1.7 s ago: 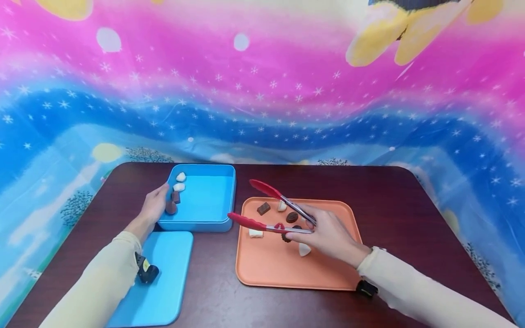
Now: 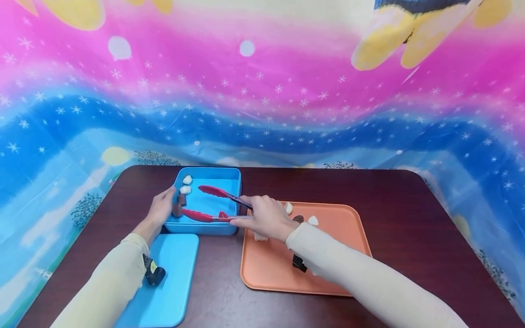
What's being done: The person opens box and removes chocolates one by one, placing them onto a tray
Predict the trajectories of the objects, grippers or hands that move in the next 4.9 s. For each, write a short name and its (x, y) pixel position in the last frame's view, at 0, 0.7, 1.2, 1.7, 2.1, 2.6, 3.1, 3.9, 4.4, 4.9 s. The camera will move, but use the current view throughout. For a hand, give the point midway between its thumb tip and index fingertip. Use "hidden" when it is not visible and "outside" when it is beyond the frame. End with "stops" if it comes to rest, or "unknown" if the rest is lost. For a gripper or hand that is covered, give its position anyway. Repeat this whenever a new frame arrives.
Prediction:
red-tipped metal tongs: (223, 206) (207, 211) (203, 213) (202, 213) (209, 207) (220, 202) (232, 203) (248, 208) (259, 213) (274, 223)
oval brown chocolate: (177, 210) (177, 210) (177, 210) (179, 210) (183, 202) (192, 195) (202, 194) (215, 195) (222, 200) (235, 209)
right hand: (236, 210) (219, 214) (215, 220) (214, 216) (222, 211) (234, 208) (246, 210) (263, 215) (273, 222) (288, 230)

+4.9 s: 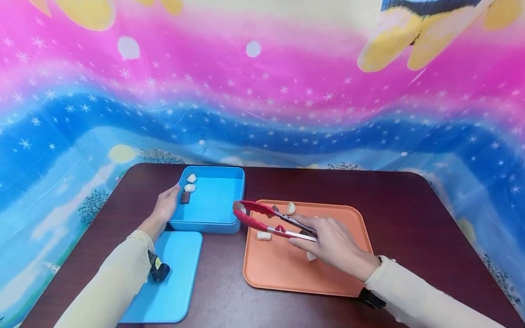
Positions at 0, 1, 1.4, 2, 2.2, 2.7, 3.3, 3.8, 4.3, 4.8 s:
red-tipped metal tongs: (277, 222) (308, 251) (317, 263) (316, 259) (310, 247) (296, 219) (261, 203) (234, 199) (220, 193) (216, 192)
oval brown chocolate: (239, 208) (265, 237) (274, 250) (275, 255) stops
right hand: (291, 230) (323, 258) (331, 269) (328, 262) (324, 251) (306, 230) (272, 208) (245, 203) (231, 197) (229, 198)

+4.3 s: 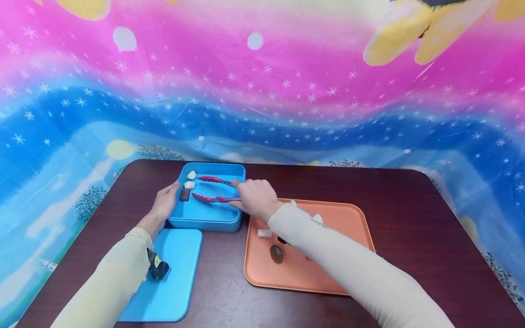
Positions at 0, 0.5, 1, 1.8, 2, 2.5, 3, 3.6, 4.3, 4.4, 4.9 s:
red-tipped metal tongs: (220, 190) (216, 189) (216, 189) (219, 187) (222, 186) (229, 188) (238, 194) (250, 197) (275, 208) (279, 210) (298, 221)
rounded white chocolate: (189, 185) (189, 185) (188, 183) (189, 177) (189, 174) (193, 175) (200, 177) (212, 178) (235, 188) (238, 190) (256, 198)
right hand: (232, 195) (229, 195) (230, 195) (231, 193) (234, 191) (241, 195) (251, 201) (267, 207) (293, 217) (298, 220) (315, 229)

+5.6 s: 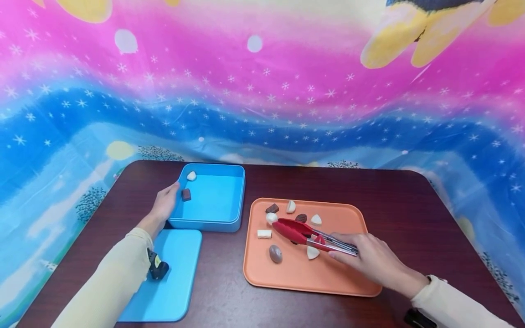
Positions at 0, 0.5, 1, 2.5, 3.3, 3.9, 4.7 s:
red-tipped metal tongs: (314, 238) (313, 236) (312, 225) (277, 205) (248, 202) (226, 200) (213, 196)
rounded white chocolate: (272, 218) (271, 219) (261, 225) stops
right hand: (330, 245) (329, 244) (328, 234) (288, 217) (261, 210) (238, 204) (224, 201)

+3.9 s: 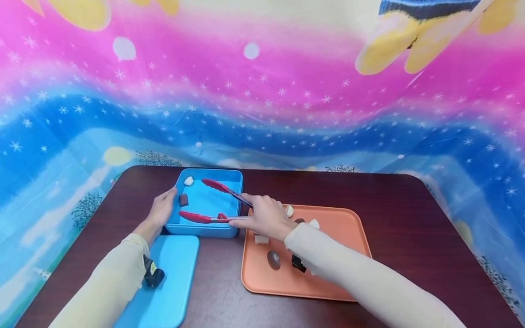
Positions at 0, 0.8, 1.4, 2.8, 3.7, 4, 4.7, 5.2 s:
red-tipped metal tongs: (223, 205) (210, 201) (212, 199) (223, 197) (244, 205) (250, 208) (276, 220) (300, 231)
rectangular brown chocolate: (184, 200) (184, 200) (188, 191) (192, 182) (207, 188) (212, 189) (235, 199) (256, 207)
right hand: (235, 208) (222, 206) (224, 206) (234, 205) (259, 216) (266, 217) (295, 230) (319, 240)

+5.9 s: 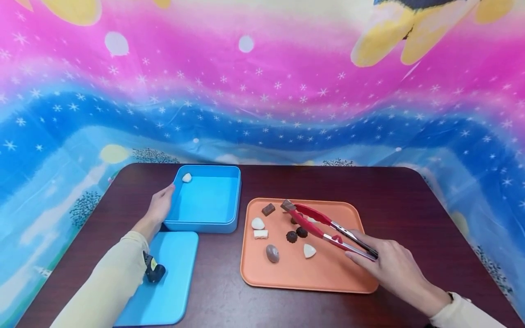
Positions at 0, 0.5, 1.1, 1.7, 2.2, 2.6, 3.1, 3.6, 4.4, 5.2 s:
red-tipped metal tongs: (333, 232) (356, 234) (365, 240) (369, 229) (348, 222) (315, 215) (295, 209) (268, 207) (231, 194) (216, 192)
rectangular brown chocolate: (288, 206) (312, 206) (323, 214) stops
right hand: (351, 244) (373, 245) (383, 252) (385, 240) (363, 232) (330, 225) (309, 221) (282, 220) (244, 199) (227, 199)

